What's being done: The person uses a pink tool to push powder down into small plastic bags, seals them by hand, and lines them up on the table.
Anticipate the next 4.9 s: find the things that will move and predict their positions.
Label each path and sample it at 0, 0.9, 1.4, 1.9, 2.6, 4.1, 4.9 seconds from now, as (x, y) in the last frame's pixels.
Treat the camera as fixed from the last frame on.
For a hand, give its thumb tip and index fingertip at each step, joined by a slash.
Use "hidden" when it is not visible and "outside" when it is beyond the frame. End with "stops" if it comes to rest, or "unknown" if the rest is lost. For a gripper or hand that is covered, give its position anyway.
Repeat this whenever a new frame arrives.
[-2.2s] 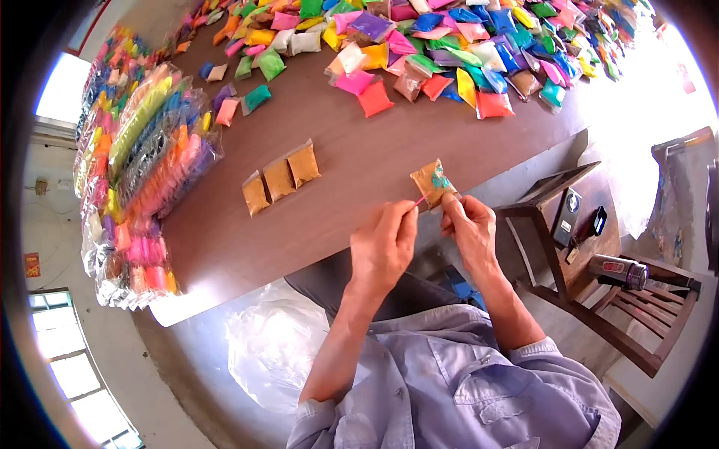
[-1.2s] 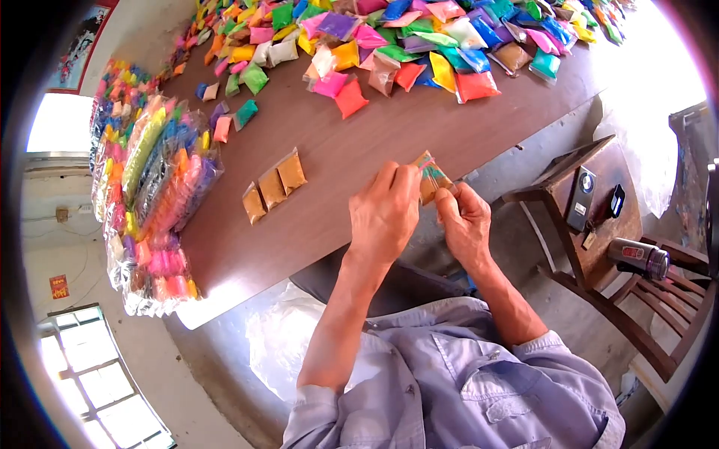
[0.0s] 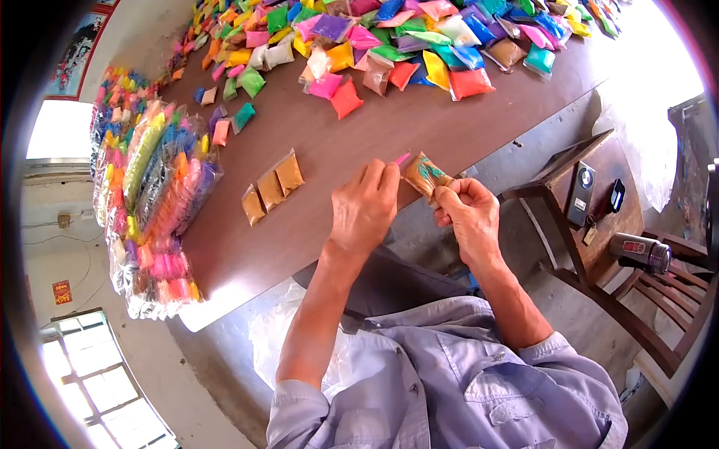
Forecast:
small pink plastic tool: (401, 161) (422, 173) (438, 179) (428, 169) (439, 182) (437, 187) (429, 182)
left hand: (387, 182)/(391, 173) (422, 185)/(416, 195) (433, 194)/(424, 200) (423, 185)/(418, 197) (427, 189)/(422, 199) (431, 200)/(423, 211) (424, 195)/(416, 208)

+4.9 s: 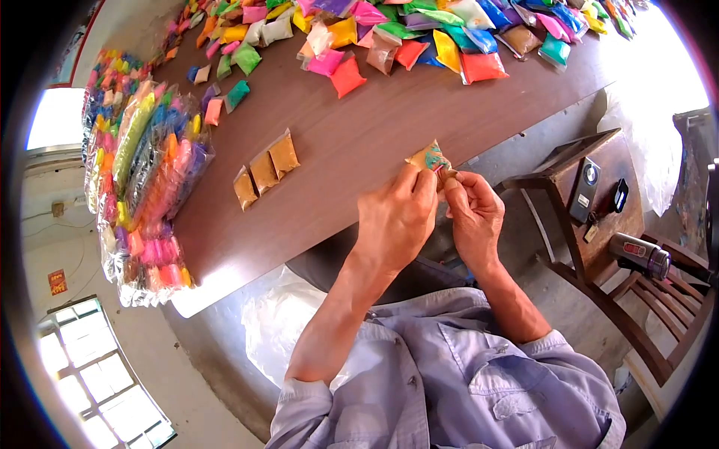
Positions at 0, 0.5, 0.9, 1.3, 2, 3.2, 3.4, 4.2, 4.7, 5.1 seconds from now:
small tan powder bag with teal marks: (433, 163) (436, 166) (443, 169) (447, 171) (443, 176) (450, 180) (450, 179) (449, 182) (505, 163) (541, 160)
small pink plastic tool: (436, 169) (434, 179) (422, 161) (427, 161) (420, 160) (432, 166) (420, 161) (430, 174) (403, 168) (404, 150)
left hand: (430, 184)/(421, 197) (421, 198)/(421, 192) (406, 182)/(414, 171) (411, 186)/(416, 176) (407, 170)/(408, 168) (419, 173)/(416, 175) (407, 169)/(407, 172) (418, 182)/(416, 186) (398, 178)/(394, 174) (400, 158)/(396, 155)
right hand: (450, 178)/(446, 176) (448, 174)/(449, 174) (440, 179)/(442, 174) (446, 179)/(445, 176) (446, 184)/(448, 179) (454, 188)/(460, 180) (455, 187)/(461, 179) (454, 190)/(460, 181) (505, 173)/(506, 168) (550, 172)/(544, 166)

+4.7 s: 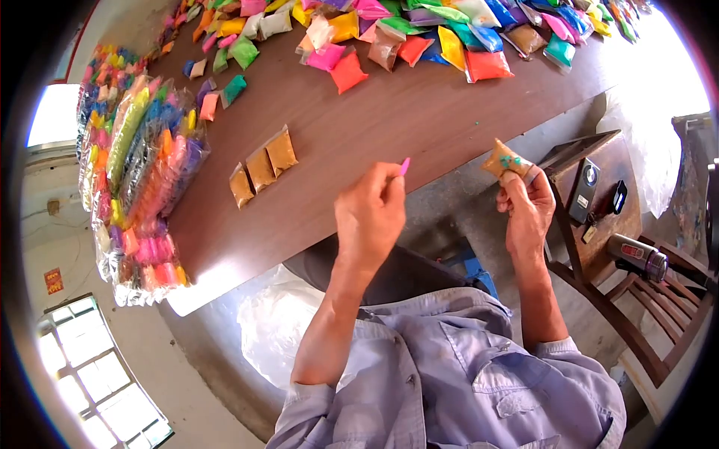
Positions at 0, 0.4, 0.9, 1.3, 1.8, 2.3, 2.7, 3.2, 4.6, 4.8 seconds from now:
small tan powder bag with teal marks: (508, 164) (544, 161) (540, 164) (543, 163) (544, 162) (542, 156) (549, 163) (555, 166) (450, 176) (428, 171)
small pink plastic tool: (404, 167) (406, 149) (413, 132) (431, 128) (439, 119) (483, 128) (480, 129) (492, 172) (411, 191) (417, 191)
left hand: (400, 177)/(396, 174) (402, 157)/(398, 154) (410, 141)/(407, 142) (428, 134)/(425, 137) (433, 121)/(427, 122) (479, 130)/(469, 136) (476, 131)/(467, 132) (492, 186)/(487, 183) (399, 203)/(392, 202) (403, 202)/(400, 199)
right hand: (508, 174)/(509, 169) (552, 174)/(547, 167) (547, 175)/(542, 168) (550, 174)/(545, 167) (550, 173)/(545, 166) (551, 170)/(546, 162) (558, 172)/(550, 164) (565, 175)/(558, 167) (468, 177)/(470, 155) (446, 168)/(446, 158)

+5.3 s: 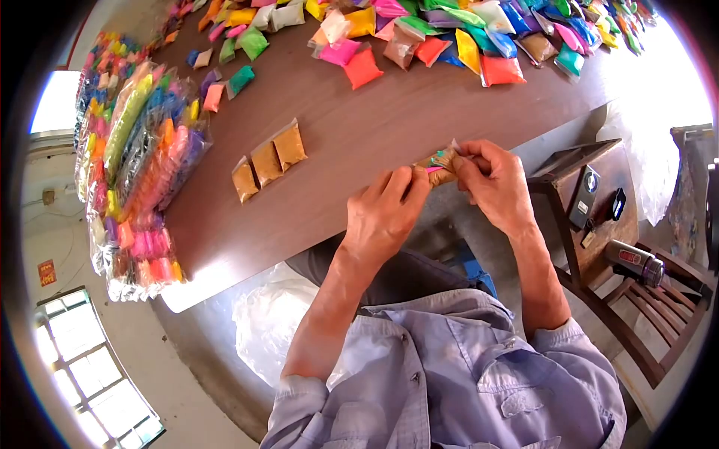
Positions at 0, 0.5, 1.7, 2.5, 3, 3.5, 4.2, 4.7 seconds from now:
small tan powder bag with teal marks: (438, 166) (450, 157) (448, 156) (443, 163) (439, 174) stops
left hand: (409, 188)/(419, 174) (423, 182)/(426, 173) (423, 189)/(425, 186) (422, 182)/(425, 176) (425, 196)/(426, 194) (421, 196)/(421, 192) (422, 186)/(418, 192) (418, 180)/(414, 184)
right hand: (460, 162)/(456, 157) (445, 190)/(452, 198) (443, 172)/(446, 191) (459, 160)/(465, 165) (444, 182)/(453, 196) stops

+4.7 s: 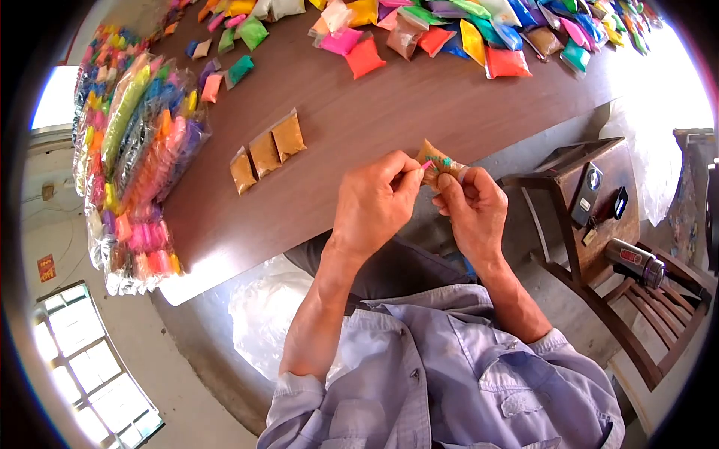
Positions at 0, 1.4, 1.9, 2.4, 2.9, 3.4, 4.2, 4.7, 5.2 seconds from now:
small pink plastic tool: (426, 166) (432, 184) (420, 165) (419, 158) (415, 148) (432, 169) (425, 161) (419, 158) (413, 156)
left hand: (420, 172)/(416, 176) (424, 187)/(419, 189) (414, 170)/(408, 175) (409, 167)/(404, 174) (408, 161)/(403, 168) (421, 173)/(414, 183) (420, 174)/(411, 184) (416, 170)/(409, 179) (401, 161)/(395, 165)

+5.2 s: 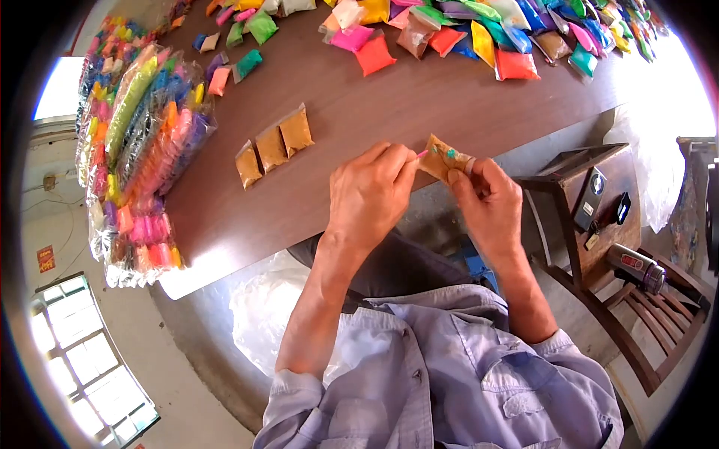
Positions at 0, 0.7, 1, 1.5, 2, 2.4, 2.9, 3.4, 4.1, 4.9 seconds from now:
small tan powder bag with teal marks: (444, 159) (442, 147) (441, 145) (441, 147) (441, 149) (440, 148) (439, 150) (446, 147) stops
small pink plastic tool: (422, 154) (433, 158) (430, 150) (423, 146) (427, 145) (421, 144) (413, 142) (437, 150) (443, 143) (447, 122)
left hand: (410, 159)/(404, 163) (423, 173)/(421, 171) (418, 164)/(420, 159) (414, 163)/(414, 163) (412, 157)/(410, 158) (416, 156)/(409, 162) (404, 150)/(403, 146) (415, 163)/(426, 150) (415, 152)/(426, 145) (427, 137)/(431, 130)
right hand: (459, 173)/(468, 178) (442, 164)/(451, 144) (445, 161)/(452, 138) (442, 164)/(448, 141) (445, 166)/(448, 142) (446, 164)/(446, 141) (448, 165)/(449, 142) (452, 169)/(454, 157) (448, 169)/(453, 155) (453, 174)/(452, 161)

